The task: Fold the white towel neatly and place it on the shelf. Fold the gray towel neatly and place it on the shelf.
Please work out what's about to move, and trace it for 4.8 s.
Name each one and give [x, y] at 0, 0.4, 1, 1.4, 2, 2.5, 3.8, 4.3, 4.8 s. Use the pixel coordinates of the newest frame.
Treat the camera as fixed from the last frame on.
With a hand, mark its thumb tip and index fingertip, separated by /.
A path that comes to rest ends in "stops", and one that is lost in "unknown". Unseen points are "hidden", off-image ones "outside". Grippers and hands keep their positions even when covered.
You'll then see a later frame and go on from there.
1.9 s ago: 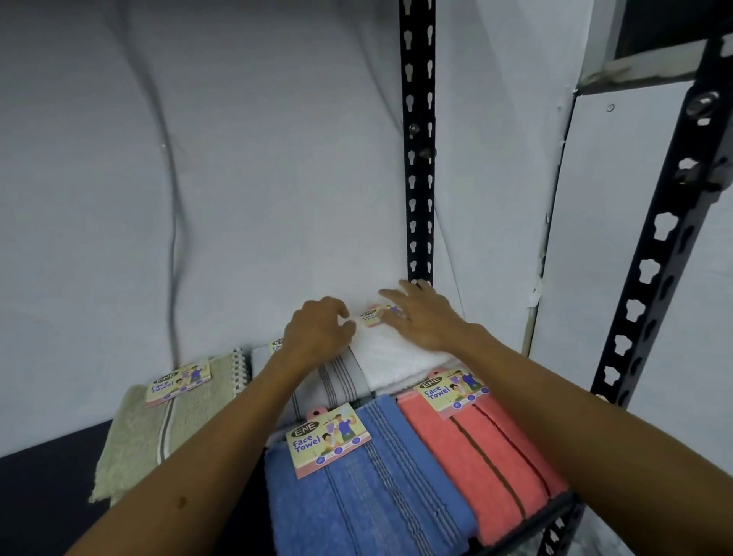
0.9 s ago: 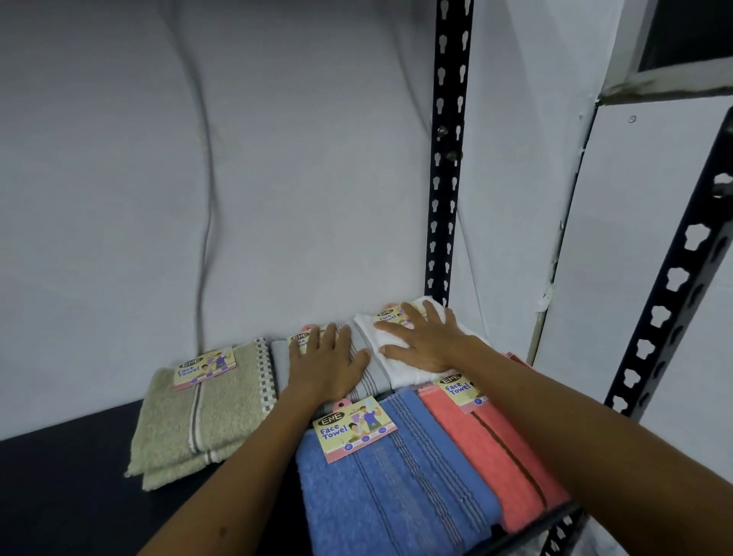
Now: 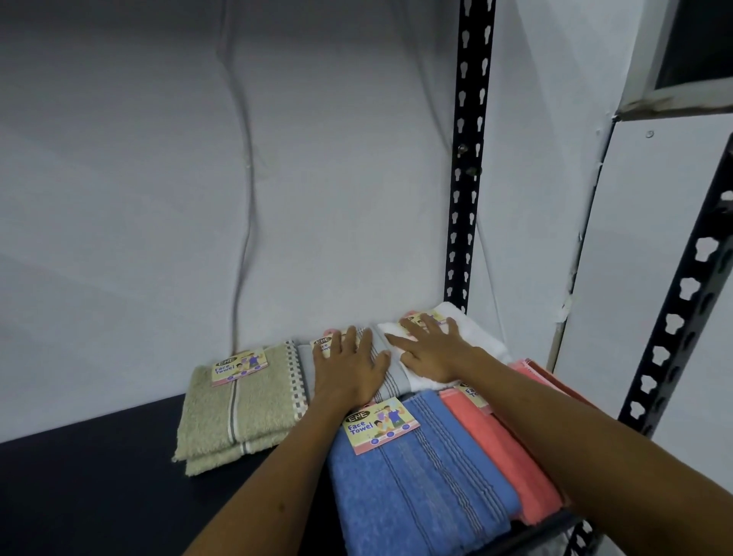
left hand: [384, 350]/[366, 326] [387, 352]/[369, 327] [382, 352]/[364, 345] [382, 359]/[368, 343] [240, 370]/[235, 339] outside outside outside outside
right hand: [401, 353]/[388, 330] [397, 352]/[392, 325] [412, 373]/[403, 337] [409, 387]/[399, 343] [291, 370]/[277, 338] outside [5, 544]/outside outside outside

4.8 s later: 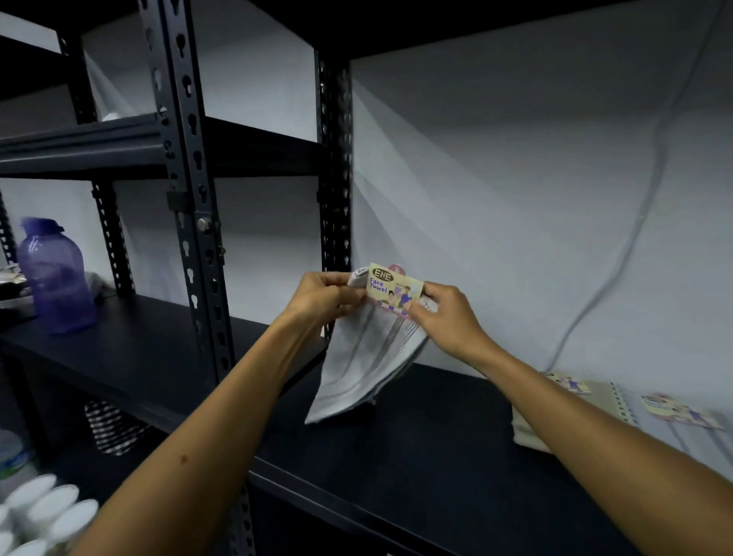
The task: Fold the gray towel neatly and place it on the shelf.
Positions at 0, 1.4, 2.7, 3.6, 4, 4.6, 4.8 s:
gray striped face towel: [366, 344] [426, 365] [418, 437] [402, 431] [413, 434] [415, 453] [417, 451]
left hand: [362, 298]/[367, 286] [410, 324]/[412, 305] [403, 403]/[409, 385] [372, 399]/[372, 387] [376, 408]/[371, 401] [376, 432]/[377, 409] [375, 433]/[373, 405]
right hand: [407, 305]/[401, 295] [446, 302]/[439, 265] [411, 427]/[420, 406] [441, 440]/[448, 424] [491, 448]/[485, 417] [381, 438]/[390, 414] [396, 448]/[418, 414]

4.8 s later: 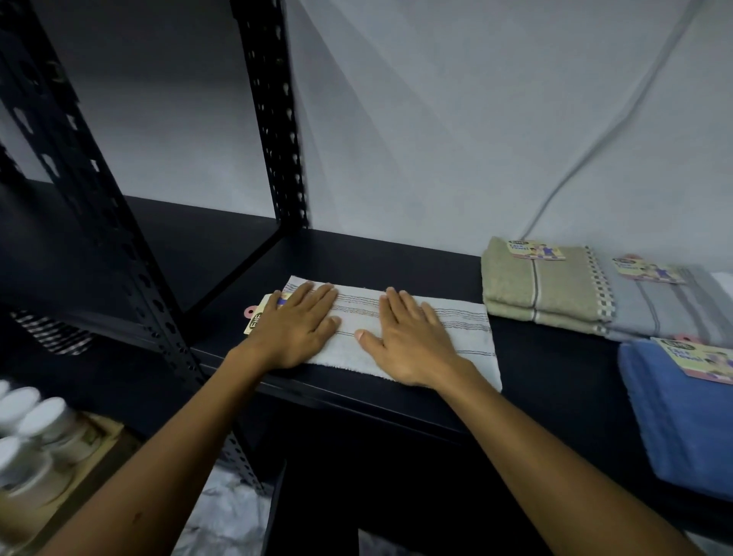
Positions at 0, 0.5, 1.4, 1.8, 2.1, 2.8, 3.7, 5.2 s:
gray striped face towel: [384, 330] [384, 332] [352, 344] [373, 342] [374, 339] [370, 327] [364, 337] [378, 413]
left hand: [338, 316]/[334, 287] [345, 323]/[336, 286] [338, 276]/[345, 268] [361, 274]/[366, 276] [351, 265]/[350, 268] [284, 257]/[285, 256] [284, 315]/[285, 311] [324, 406]/[327, 381]
right hand: [361, 329]/[384, 293] [437, 351]/[462, 309] [401, 360]/[417, 364] [447, 336]/[455, 340] [453, 331]/[468, 337] [370, 322]/[378, 295] [402, 310]/[402, 285] [431, 415]/[428, 387]

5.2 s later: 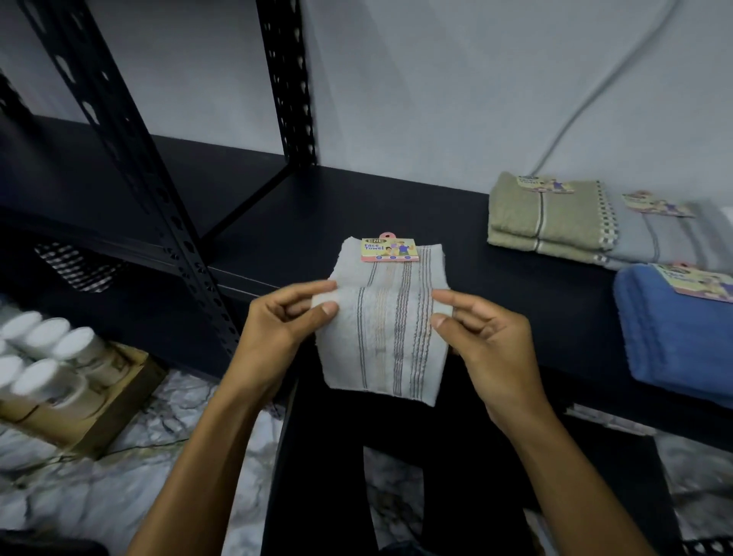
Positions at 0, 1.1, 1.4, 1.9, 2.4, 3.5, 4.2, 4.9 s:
gray striped face towel: [383, 315] [410, 196] [404, 156] [398, 244] [410, 239] [407, 251] [402, 293] [445, 365]
left hand: [334, 308]/[337, 288] [377, 139]/[364, 133] [370, 114]/[374, 105] [409, 293]/[410, 270] [351, 249]/[357, 242] [397, 234]/[403, 211] [358, 279]/[345, 258] [410, 366]/[414, 303]
right hand: [431, 318]/[430, 292] [471, 145]/[470, 145] [452, 119]/[450, 112] [490, 268]/[468, 258] [403, 284]/[410, 287] [414, 244]/[432, 219] [442, 283]/[463, 272] [472, 389]/[485, 309]

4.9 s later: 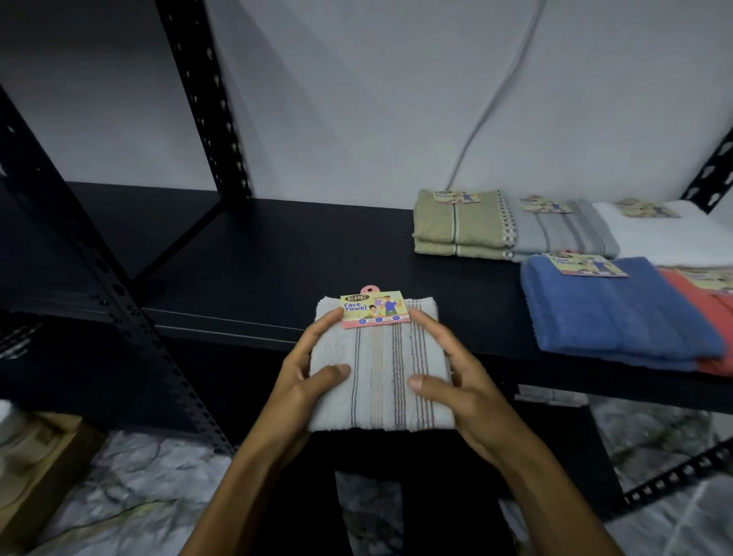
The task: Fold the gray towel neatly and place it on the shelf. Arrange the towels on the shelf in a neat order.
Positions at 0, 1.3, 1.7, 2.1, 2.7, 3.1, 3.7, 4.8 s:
gray striped face towel: [380, 365] [556, 216] [548, 217] [550, 219] [556, 215] stops
blue folded towel stack: [616, 307] [616, 307] [616, 307] [616, 307] [616, 307] [616, 307] [610, 312] [406, 305]
coral striped towel stack: [708, 315] [708, 315] [708, 315] [708, 315] [708, 315] [708, 315] outside [523, 316]
left hand: [349, 371]/[347, 313] [536, 210]/[522, 185] [538, 204]/[526, 188] [503, 216]/[496, 203] [512, 215]/[519, 203] [604, 238]/[595, 236] [681, 320]/[646, 276] [445, 300]/[448, 266]
right hand: [405, 381]/[408, 309] [580, 212]/[581, 191] [561, 192]/[570, 169] [548, 213]/[539, 196] [565, 204]/[567, 179] [709, 283]/[708, 245] [702, 318]/[701, 285] [476, 304]/[489, 268]

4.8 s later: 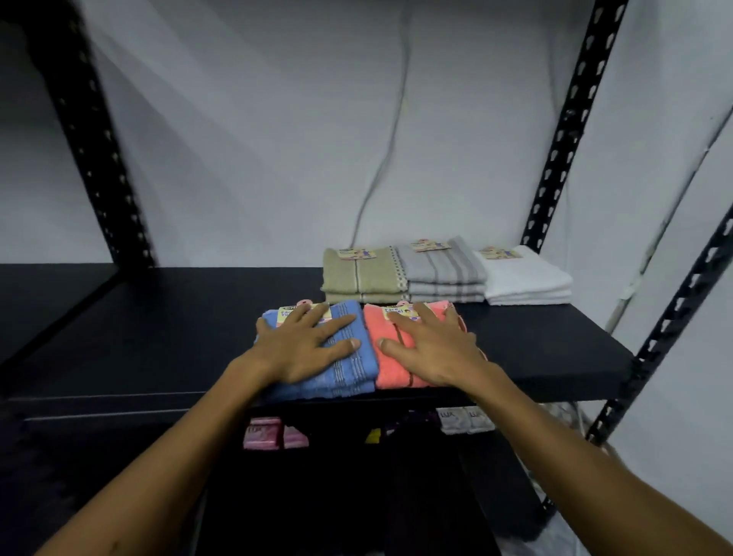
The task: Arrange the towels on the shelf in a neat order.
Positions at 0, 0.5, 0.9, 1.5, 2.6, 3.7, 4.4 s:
blue folded towel stack: [318, 350] [172, 333] [138, 317] [127, 309] [120, 306] [114, 302] [114, 302]
coral striped towel stack: [418, 344] [267, 322] [229, 305] [222, 301] [220, 304] [231, 293] [233, 300]
olive green towel stack: [362, 274] [362, 274] [362, 274] [362, 274] [362, 274] [356, 272] [339, 288]
left hand: [353, 340]/[354, 311] [197, 313]/[213, 291] [161, 300]/[177, 282] [148, 297]/[171, 278] [155, 297]/[160, 280] [264, 298]/[263, 273] [266, 284]/[263, 266]
right hand: [380, 340]/[388, 309] [231, 318]/[257, 293] [194, 304]/[221, 281] [185, 294]/[214, 276] [182, 309]/[201, 281] [340, 297]/[333, 266] [334, 313]/[321, 291]

